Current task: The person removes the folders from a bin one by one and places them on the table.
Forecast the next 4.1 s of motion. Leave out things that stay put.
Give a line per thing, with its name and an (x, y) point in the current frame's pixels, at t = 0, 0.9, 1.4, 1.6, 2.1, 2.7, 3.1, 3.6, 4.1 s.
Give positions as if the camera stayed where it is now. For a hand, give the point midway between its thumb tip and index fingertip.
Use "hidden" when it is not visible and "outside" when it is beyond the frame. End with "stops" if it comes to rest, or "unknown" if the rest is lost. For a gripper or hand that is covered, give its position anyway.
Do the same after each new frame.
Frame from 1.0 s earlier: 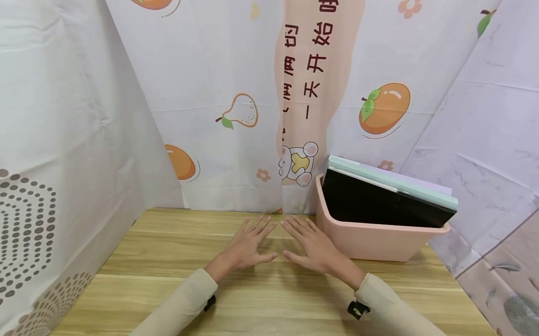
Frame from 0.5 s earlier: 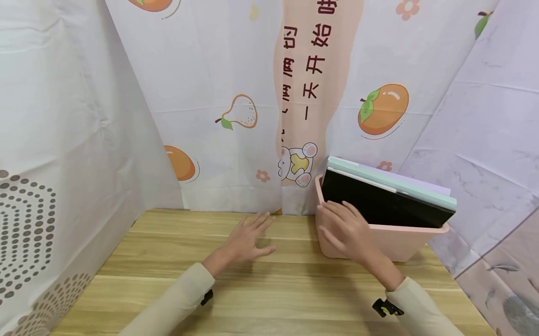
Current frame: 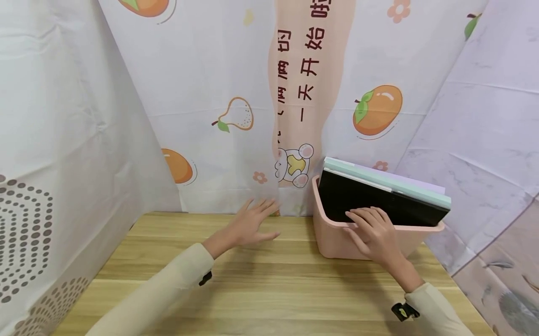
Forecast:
left hand: (279, 219) (314, 168) (321, 160) (320, 163) (321, 168) (324, 170) (326, 171) stops
right hand: (345, 222) (359, 228) stops

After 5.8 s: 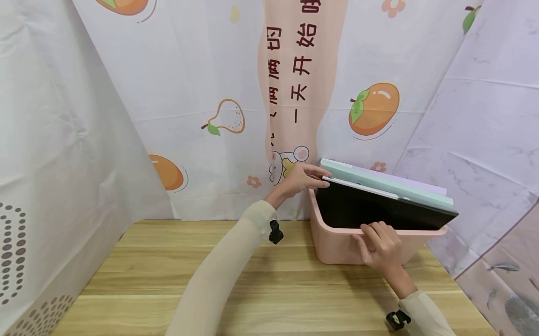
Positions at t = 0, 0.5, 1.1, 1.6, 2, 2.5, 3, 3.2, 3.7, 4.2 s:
black folder: (379, 213) (378, 213) (380, 211) (383, 208) (386, 205) (387, 202) (391, 199) (393, 197) (394, 189) (397, 187)
left hand: (329, 181) (330, 181) (331, 180) (334, 174) (336, 169) (338, 165) (338, 160) (339, 157) (338, 148) (339, 144)

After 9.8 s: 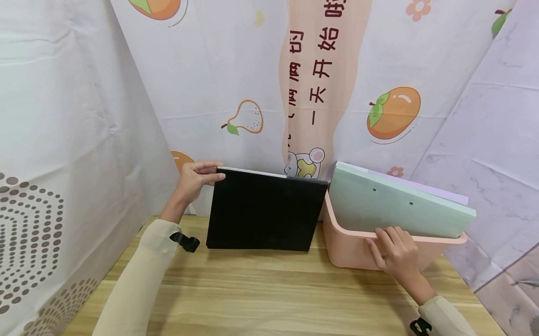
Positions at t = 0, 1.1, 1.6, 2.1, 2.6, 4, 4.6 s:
black folder: (264, 212) (266, 224) (267, 225) (267, 225) (267, 225) (271, 229) (271, 231)
left hand: (220, 171) (218, 183) (220, 185) (219, 187) (219, 187) (222, 191) (224, 194)

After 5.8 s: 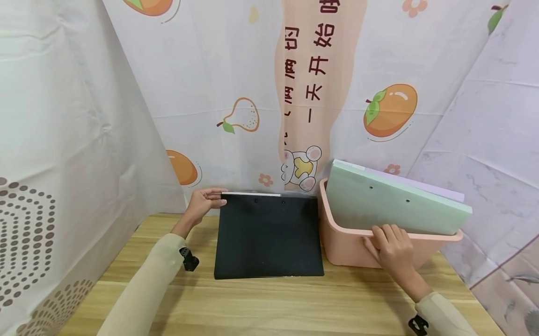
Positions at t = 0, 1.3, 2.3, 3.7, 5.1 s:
black folder: (269, 234) (268, 237) (269, 241) (271, 244) (272, 245)
left hand: (223, 197) (224, 200) (226, 204) (229, 209) (230, 211)

